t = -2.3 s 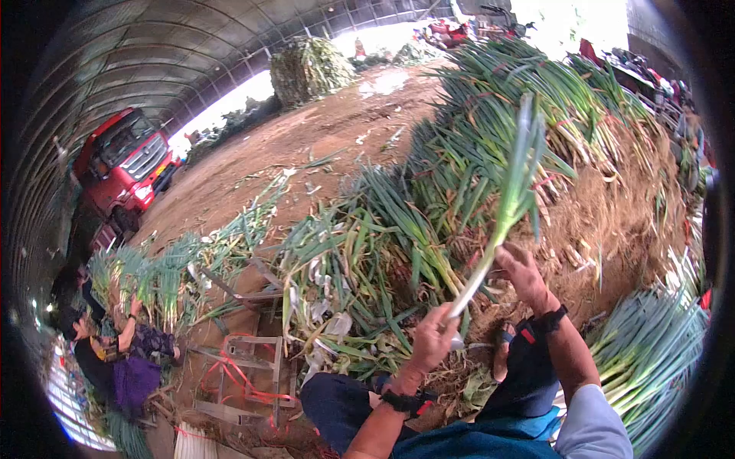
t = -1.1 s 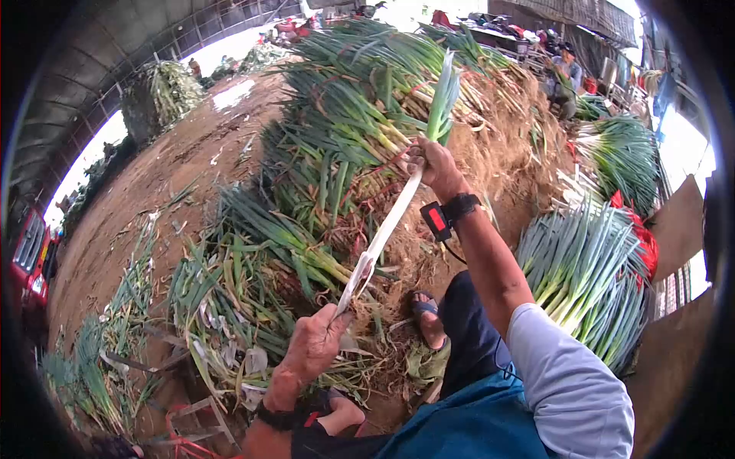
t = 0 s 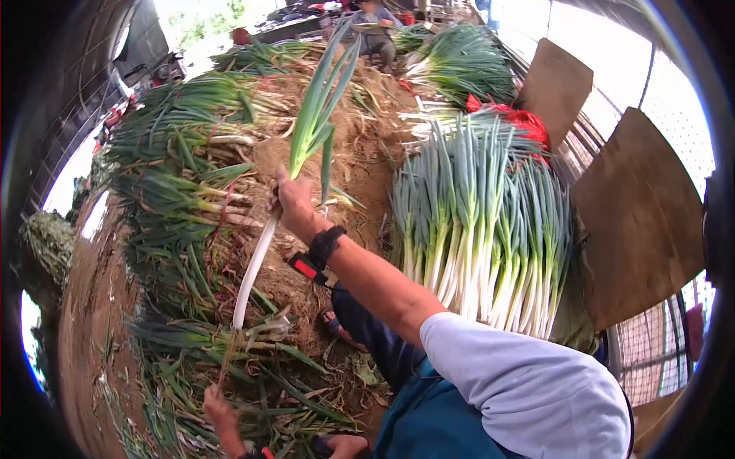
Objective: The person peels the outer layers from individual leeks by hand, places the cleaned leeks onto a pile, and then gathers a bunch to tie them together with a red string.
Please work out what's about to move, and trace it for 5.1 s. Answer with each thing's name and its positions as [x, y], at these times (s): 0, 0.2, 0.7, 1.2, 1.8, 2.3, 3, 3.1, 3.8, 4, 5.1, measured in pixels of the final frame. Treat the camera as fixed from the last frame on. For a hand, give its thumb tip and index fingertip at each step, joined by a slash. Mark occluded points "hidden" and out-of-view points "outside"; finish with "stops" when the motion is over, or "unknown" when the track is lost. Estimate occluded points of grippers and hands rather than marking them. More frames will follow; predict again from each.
leek with green leaves: [285, 193] [352, 149] [427, 185] [540, 196] [528, 263] hidden hidden hidden hidden hidden hidden
leek with green leaves: hidden hidden hidden hidden hidden [213, 345] [213, 345] [216, 351] [191, 388] [197, 401] [177, 390]
left hand: [215, 389]/[219, 394] [200, 426]/[187, 425] [242, 362]/[233, 355] [268, 372]/[261, 367] [284, 370]/[281, 361] [220, 401]/[213, 395] [228, 442]/[221, 439] [229, 443]/[221, 439] [212, 390]/[222, 387] [208, 397]/[217, 400] [206, 416]/[222, 407]
right hand: [278, 165]/[278, 179] [354, 131]/[347, 141] [424, 179]/[419, 187] [536, 186]/[537, 196] [517, 298]/[517, 299] [470, 221]/[472, 226] [275, 355]/[275, 349] [273, 360]/[274, 353] [265, 411]/[264, 402] [307, 415]/[306, 412] [229, 397]/[231, 387]

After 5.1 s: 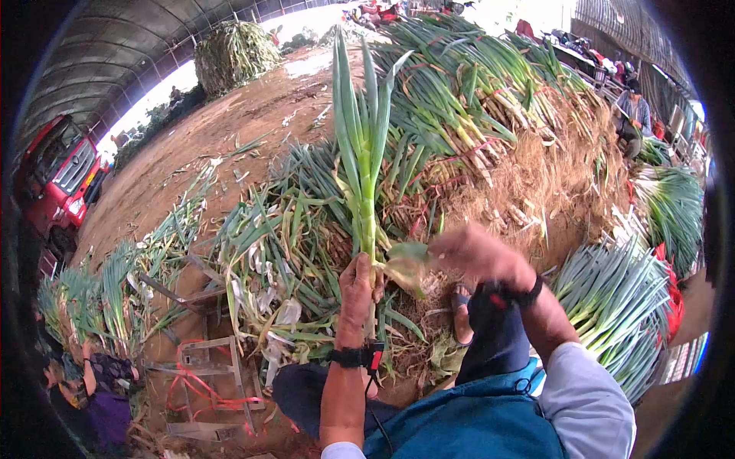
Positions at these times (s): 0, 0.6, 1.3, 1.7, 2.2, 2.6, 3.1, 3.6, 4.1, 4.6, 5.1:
leek with green leaves: [366, 218] [396, 217] [422, 221] [425, 216] [423, 216] [412, 211] [417, 211] [433, 192] [429, 209] [424, 214] [430, 215]
left hand: [361, 257]/[378, 265] [385, 244]/[376, 240] [407, 245]/[403, 237] [402, 256]/[403, 252] [328, 280]/[326, 292] [399, 235]/[391, 228] [396, 248]/[391, 242] [359, 267]/[338, 243] [412, 256]/[395, 239] [404, 252]/[407, 243] [416, 255]/[408, 249]
right hand: [432, 261]/[439, 257] [400, 201]/[396, 204] [428, 211]/[422, 201] [432, 222]/[426, 219] [432, 205]/[429, 191] [417, 202]/[414, 196] [425, 201]/[420, 199] [451, 183]/[441, 173] [436, 192]/[424, 196] [429, 204]/[421, 200] [429, 211]/[420, 207]

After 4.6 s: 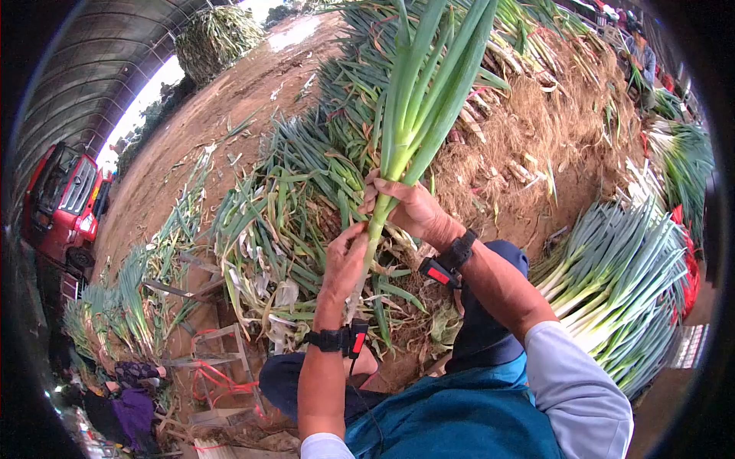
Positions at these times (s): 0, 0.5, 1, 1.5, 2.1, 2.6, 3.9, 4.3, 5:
leek with green leaves: [388, 189] [392, 192] [380, 202] [419, 158] [397, 146] [379, 162] [422, 149] [459, 138] [481, 143]
left hand: [365, 236]/[370, 224] [375, 242]/[368, 234] [367, 240]/[359, 237] [326, 278]/[315, 273] [378, 248]/[363, 235] [367, 259]/[350, 241] [306, 272]/[304, 270] [287, 293]/[271, 275] [305, 286]/[290, 275]
right hand: [378, 184]/[371, 179] [379, 192]/[371, 187] [363, 207]/[358, 197] [404, 155]/[398, 145] [387, 175]/[384, 184] [382, 184]/[372, 193] [422, 112]/[422, 131] [486, 115]/[476, 120] [498, 111]/[492, 122]

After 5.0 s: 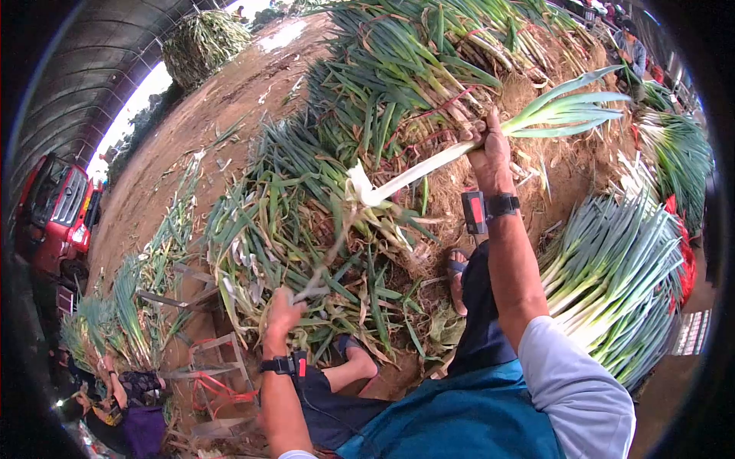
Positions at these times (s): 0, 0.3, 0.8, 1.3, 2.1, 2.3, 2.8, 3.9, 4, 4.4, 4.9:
leek with green leaves: [477, 142] [463, 151] [488, 160] [520, 159] [546, 154] [585, 166] [665, 317] hidden hidden hidden hidden
leek with green leaves: hidden hidden hidden hidden hidden hidden hidden [354, 201] [354, 201] [354, 201] [332, 201]
left hand: [302, 293]/[286, 283] [355, 250]/[333, 212] [346, 289]/[340, 294] [369, 260]/[326, 212] [449, 276]/[445, 284] [428, 255]/[421, 259] [326, 259]/[320, 234] [300, 263]/[283, 238] [287, 260]/[274, 239] [267, 278]/[260, 267] [285, 288]/[280, 278]
right hand: [493, 109]/[487, 120] [475, 116]/[468, 123] [499, 123]/[496, 132] [538, 131]/[532, 141] [539, 135]/[533, 126] [592, 133]/[592, 133] [680, 290]/[679, 299] [629, 207]/[624, 207] [592, 147]/[586, 140] [390, 233]/[394, 224] [355, 240]/[361, 237]

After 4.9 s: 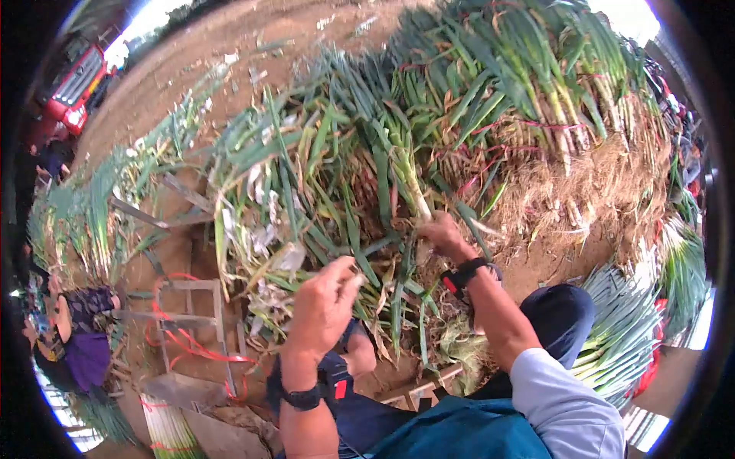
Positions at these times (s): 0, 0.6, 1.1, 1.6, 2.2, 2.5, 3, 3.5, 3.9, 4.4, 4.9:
leek with green leaves: [404, 168] [358, 175] [367, 210] [344, 213] [433, 208] [447, 186] [445, 191] [385, 193] [455, 188] [458, 208] [458, 201]
left hand: [356, 282]/[349, 262] [410, 235]/[429, 233] [387, 260]/[376, 238] [348, 275]/[372, 280] [432, 270]/[414, 254] [413, 244]/[426, 256] [474, 258]/[454, 249] [409, 237]/[420, 234] [473, 268]/[456, 250] [466, 275]/[455, 257] [443, 252]/[446, 257]
right hand: [423, 226]/[427, 224] [446, 340]/[455, 313] [418, 255]/[401, 246] [496, 344]/[480, 314] [473, 231]/[450, 214] [510, 221]/[484, 203] [504, 229]/[482, 217] [508, 273]/[485, 273] [505, 239]/[483, 224] [503, 223]/[500, 215] [499, 248]/[497, 238]

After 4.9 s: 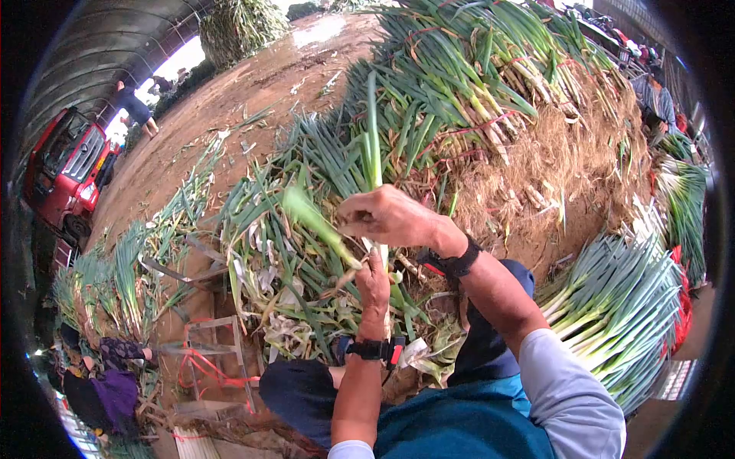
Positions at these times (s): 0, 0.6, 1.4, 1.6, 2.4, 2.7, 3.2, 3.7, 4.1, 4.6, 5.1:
leek with green leaves: [378, 212] [377, 209] [390, 200] [407, 190] [548, 168] [532, 168] [528, 167] [516, 169] [538, 130] [574, 131] [667, 225]
left hand: [373, 251]/[383, 257] [369, 255]/[384, 259] [382, 261]/[382, 255] [394, 257]/[386, 248] [277, 306]/[267, 295] [390, 256]/[378, 237] [351, 275]/[353, 288] [435, 252]/[430, 241] [412, 255]/[403, 246] [329, 288]/[329, 284] [368, 282]/[366, 262]
right hand: [352, 225]/[357, 221] [386, 222]/[385, 230] [390, 208]/[378, 200] [398, 186]/[389, 188] [570, 142]/[560, 147] [548, 144]/[544, 152] [546, 141]/[543, 150] [520, 138]/[508, 136] [543, 94]/[542, 103] [583, 104]/[582, 109] [673, 203]/[672, 205]

